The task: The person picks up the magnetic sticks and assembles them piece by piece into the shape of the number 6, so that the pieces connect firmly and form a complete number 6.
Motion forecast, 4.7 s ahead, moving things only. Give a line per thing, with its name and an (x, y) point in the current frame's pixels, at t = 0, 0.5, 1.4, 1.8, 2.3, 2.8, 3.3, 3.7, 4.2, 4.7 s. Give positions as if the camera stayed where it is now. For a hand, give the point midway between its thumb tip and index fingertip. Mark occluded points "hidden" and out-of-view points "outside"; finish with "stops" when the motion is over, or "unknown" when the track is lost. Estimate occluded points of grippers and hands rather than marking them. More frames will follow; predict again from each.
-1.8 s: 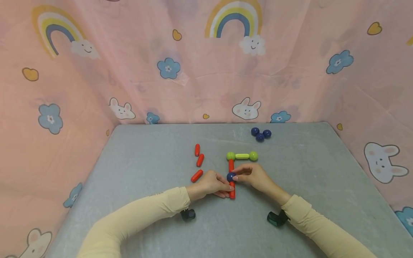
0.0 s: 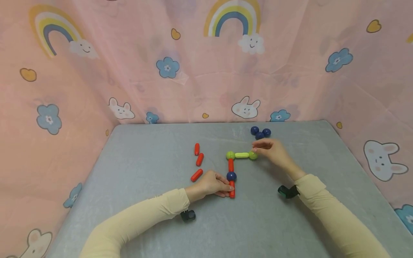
dark blue magnetic ball: (267, 133) (267, 133) (267, 133) (268, 133) (273, 134) (269, 145) (255, 167) (244, 187) (238, 199) (235, 203)
right hand: (257, 147) (274, 128) (273, 130) (274, 129) (278, 132) (274, 143) (260, 166) (249, 184) (243, 196) (241, 200)

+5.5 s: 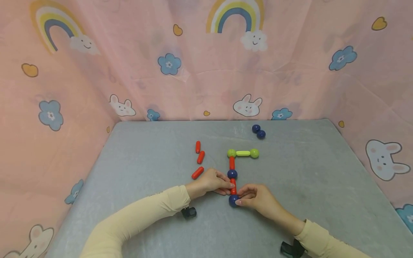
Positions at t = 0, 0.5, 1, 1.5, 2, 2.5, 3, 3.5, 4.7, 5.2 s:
left hand: (238, 186) (238, 185) (238, 186) (237, 189) (232, 187) (220, 170) (203, 143) (204, 145) (207, 142) (213, 144)

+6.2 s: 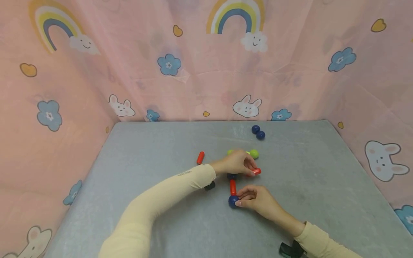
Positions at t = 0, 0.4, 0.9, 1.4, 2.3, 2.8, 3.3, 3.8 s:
left hand: (260, 172) (258, 175) (258, 173) (242, 167) (236, 179) (238, 189) (237, 195) (237, 200)

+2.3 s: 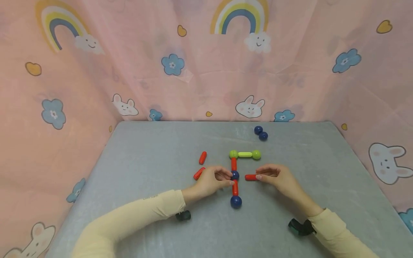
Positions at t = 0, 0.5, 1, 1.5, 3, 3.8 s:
left hand: (239, 180) (240, 189) (240, 195) (239, 200) stops
right hand: (261, 173) (262, 172) (260, 174) (259, 176) (254, 175) (253, 177)

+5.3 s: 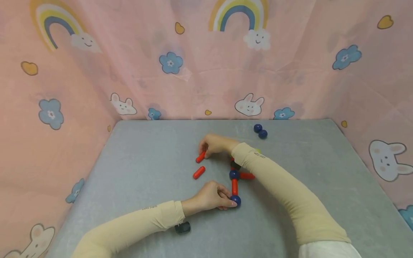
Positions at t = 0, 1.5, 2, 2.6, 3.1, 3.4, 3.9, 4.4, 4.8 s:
red magnetic stick: (201, 156) (223, 161) (247, 183) (252, 201) stops
right hand: (209, 156) (234, 160) (257, 184) (261, 200) (260, 201) (258, 201) (258, 202) (258, 203) (260, 197)

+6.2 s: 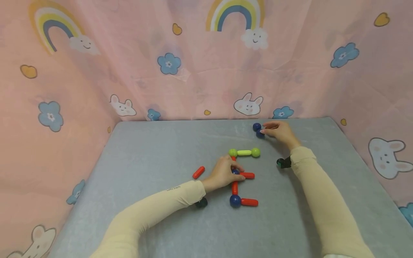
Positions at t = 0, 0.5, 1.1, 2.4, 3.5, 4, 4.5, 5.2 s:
dark blue magnetic ball: (261, 133) (260, 133) (260, 133) (269, 154) (261, 175) stops
left hand: (250, 175) (249, 175) (249, 175) (250, 173) (249, 174) (249, 174) (249, 174) (243, 184)
right hand: (267, 128) (263, 131) (264, 131) (272, 152) (265, 172) stops

